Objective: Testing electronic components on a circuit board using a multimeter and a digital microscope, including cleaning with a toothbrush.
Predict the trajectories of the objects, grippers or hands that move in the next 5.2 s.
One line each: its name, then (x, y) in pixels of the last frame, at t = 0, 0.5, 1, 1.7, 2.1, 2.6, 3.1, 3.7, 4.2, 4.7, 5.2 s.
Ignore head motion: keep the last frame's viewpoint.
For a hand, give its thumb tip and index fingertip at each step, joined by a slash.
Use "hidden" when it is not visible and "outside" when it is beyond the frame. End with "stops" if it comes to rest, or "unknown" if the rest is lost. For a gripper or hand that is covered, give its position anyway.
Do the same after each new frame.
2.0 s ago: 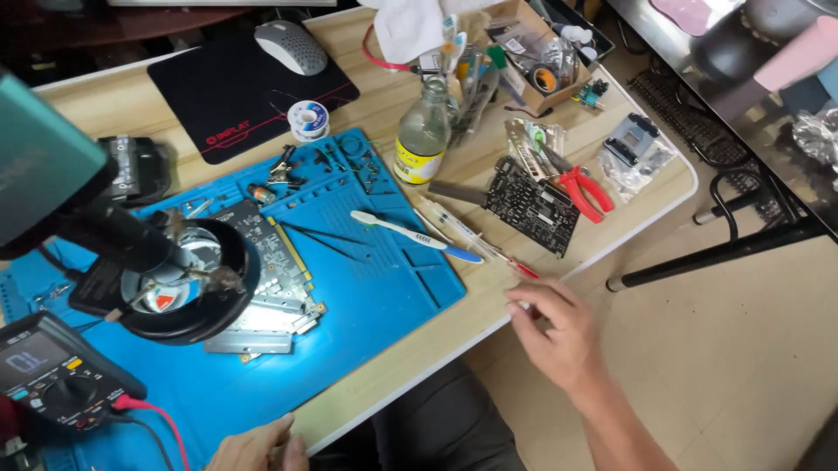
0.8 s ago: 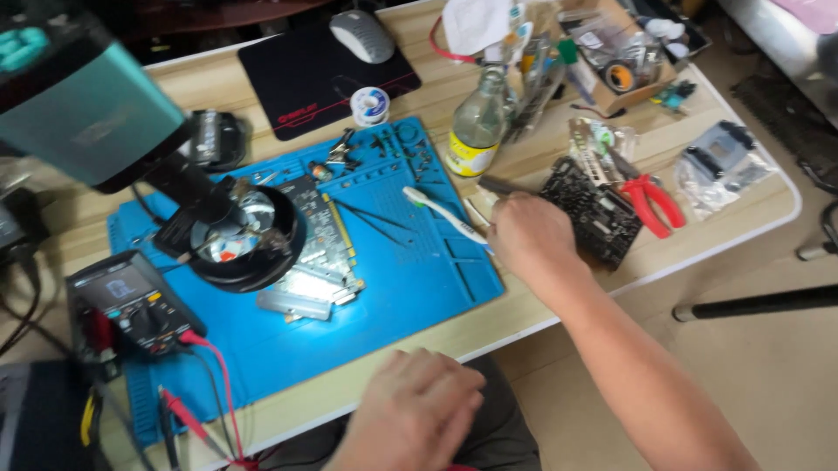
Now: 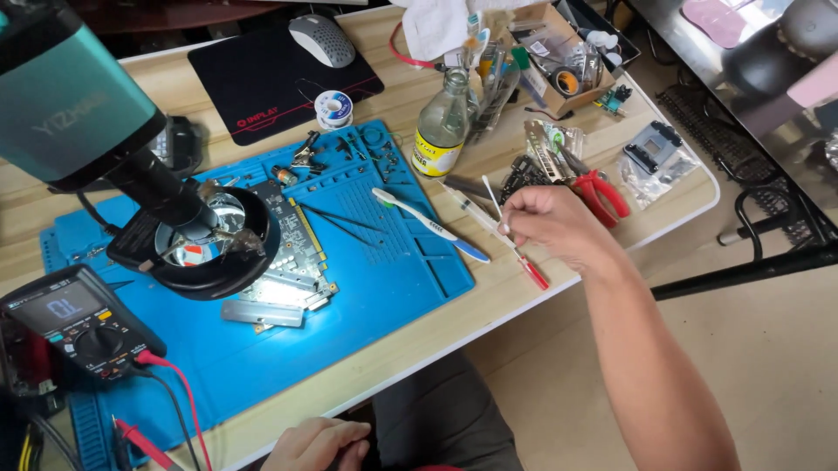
glass bottle with yellow label: (441, 130) (441, 130) (441, 130) (441, 130) (441, 130) (461, 142) (452, 143) (456, 143) (451, 124) (435, 129) (435, 129)
white cotton swab: (494, 200) (516, 257) (511, 246) (504, 231) (516, 148) (520, 131) (497, 150) (497, 155) (549, 135) (515, 208) (325, 291)
syringe with red handle: (495, 232) (488, 231) (485, 252) stops
left hand: (367, 440)/(370, 431) (387, 453)/(391, 439) (494, 426)/(498, 401) (446, 309)/(449, 293) (470, 167)/(416, 101) (463, 177)/(451, 117) (425, 166)/(459, 114) (438, 162)/(452, 114) (466, 157)/(433, 102) (466, 157)/(399, 89) (269, 422)/(261, 400)
right hand: (511, 222)/(502, 229) (524, 253)/(514, 253) (494, 233)/(489, 224) (527, 257)/(533, 260) (557, 160)/(549, 150) (564, 121)/(543, 121) (521, 167)/(530, 148) (529, 167)/(533, 145) (568, 164)/(570, 139) (539, 216)/(534, 214) (353, 285)/(352, 288)

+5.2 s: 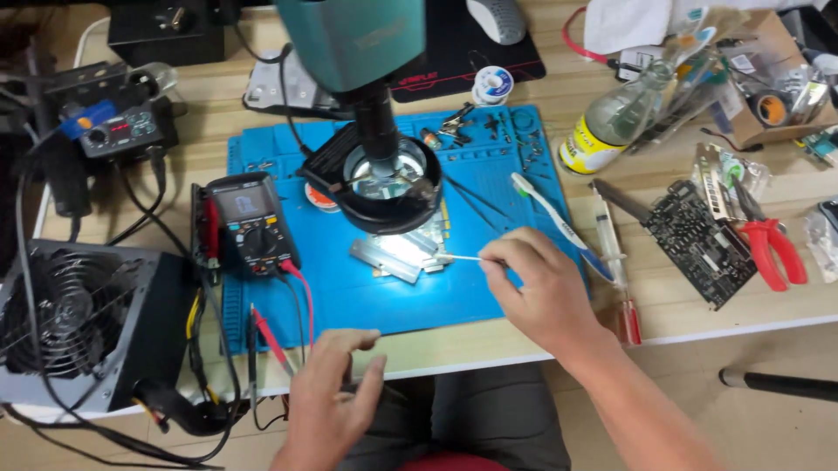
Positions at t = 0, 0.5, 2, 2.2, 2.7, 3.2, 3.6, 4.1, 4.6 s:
white cotton swab: (461, 258) (416, 244) hidden hidden hidden hidden hidden hidden hidden
right hand: (489, 260)/(487, 263) (449, 237)/(439, 263) (460, 246)/(457, 269) (460, 247)/(459, 271) (445, 247)/(450, 272) (457, 251)/(453, 270) (446, 243)/(453, 267) (455, 256)/(456, 273) (448, 250)/(450, 269)

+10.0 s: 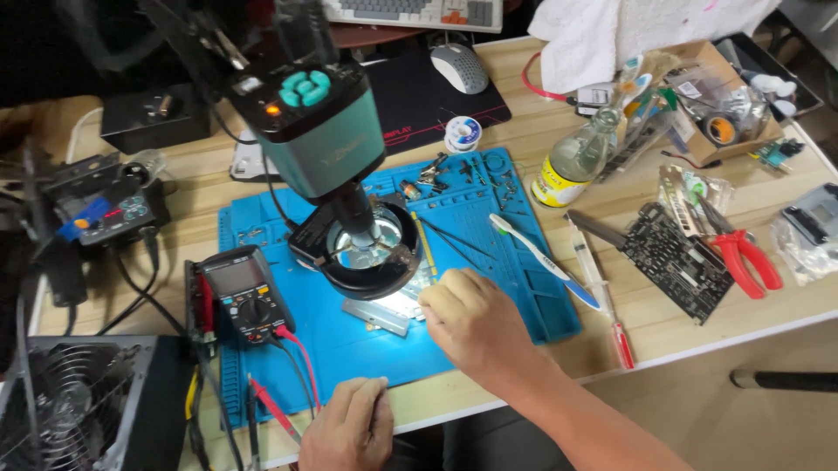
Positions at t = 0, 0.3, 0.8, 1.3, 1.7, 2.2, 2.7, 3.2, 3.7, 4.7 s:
white cotton swab: hidden (544, 269) hidden hidden hidden hidden (579, 266) stops
green and white toothbrush: hidden hidden hidden hidden hidden hidden (635, 99) (711, 49) (615, 143) (439, 317)
left hand: (382, 393)/(384, 379) (384, 391)/(384, 379) (390, 397)/(385, 382) (387, 394)/(384, 381) (388, 393)/(383, 381) (385, 396)/(382, 378) (385, 395)/(383, 379) (385, 394)/(383, 381) (391, 392)/(384, 375) (376, 354)/(370, 333)
right hand: (440, 295)/(442, 317) (572, 277)/(564, 273) (543, 275)/(548, 257) (561, 265)/(558, 258) (565, 267)/(565, 265) (551, 269)/(564, 266) (645, 107)/(643, 65) (772, 17)/outside unknown

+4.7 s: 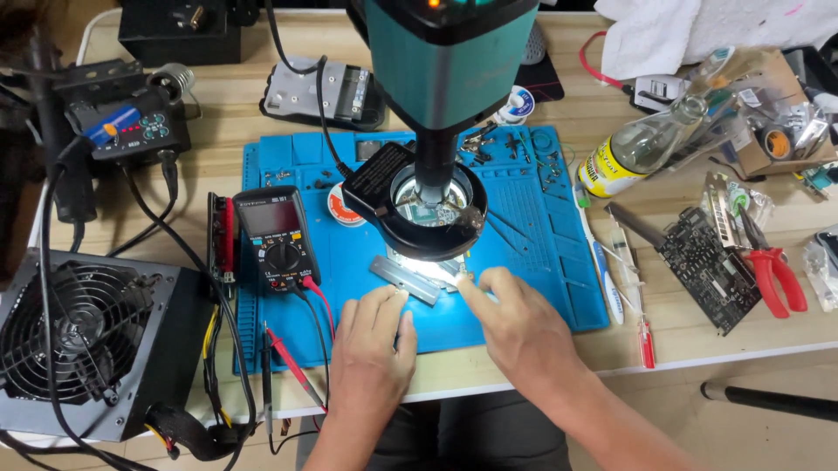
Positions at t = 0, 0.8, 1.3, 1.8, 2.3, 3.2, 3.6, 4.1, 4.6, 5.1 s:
green and white toothbrush: (474, 287) (473, 287) (472, 291) (478, 293) (487, 294) (534, 269) (537, 268) (499, 285) (498, 293) (490, 282)
left hand: (406, 315)/(403, 292) (406, 314)/(405, 292) (407, 315)/(405, 292) (406, 316)/(405, 293) (407, 315)/(405, 292) (406, 314)/(403, 291) (408, 312)/(405, 290) (408, 319)/(407, 309) (480, 408)/(463, 359) (453, 400)/(473, 351)
right hand: (498, 301)/(467, 280) (481, 303)/(463, 277) (481, 302)/(465, 288) (491, 309)/(470, 278) (504, 313)/(477, 282) (539, 290)/(531, 274) (545, 285)/(534, 276) (507, 298)/(503, 277) (501, 291)/(482, 281) (501, 289)/(478, 274)

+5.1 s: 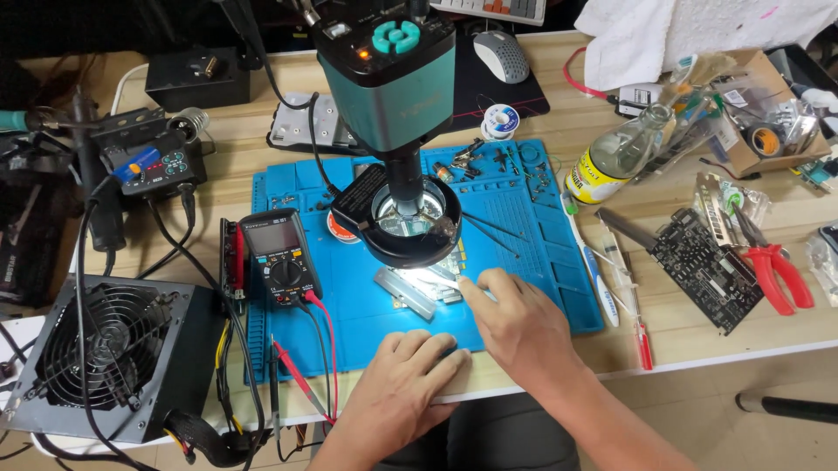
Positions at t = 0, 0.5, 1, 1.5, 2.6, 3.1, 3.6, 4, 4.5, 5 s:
green and white toothbrush: (479, 289) (484, 296) (492, 289) (474, 287) (477, 296) (483, 293) (514, 307) (525, 308) (532, 276) (530, 278)
left hand: (450, 406)/(465, 356) (453, 405)/(465, 356) (407, 320)/(397, 311) (393, 306)/(392, 303) stops
right hand: (490, 296)/(466, 282) (492, 302)/(474, 287) (475, 308)/(483, 266) (464, 294)/(464, 265) (498, 308)/(479, 311) (507, 312)/(497, 313) (526, 315)/(512, 305) (530, 315)/(520, 304) (533, 289)/(516, 277) (526, 297)/(516, 279)

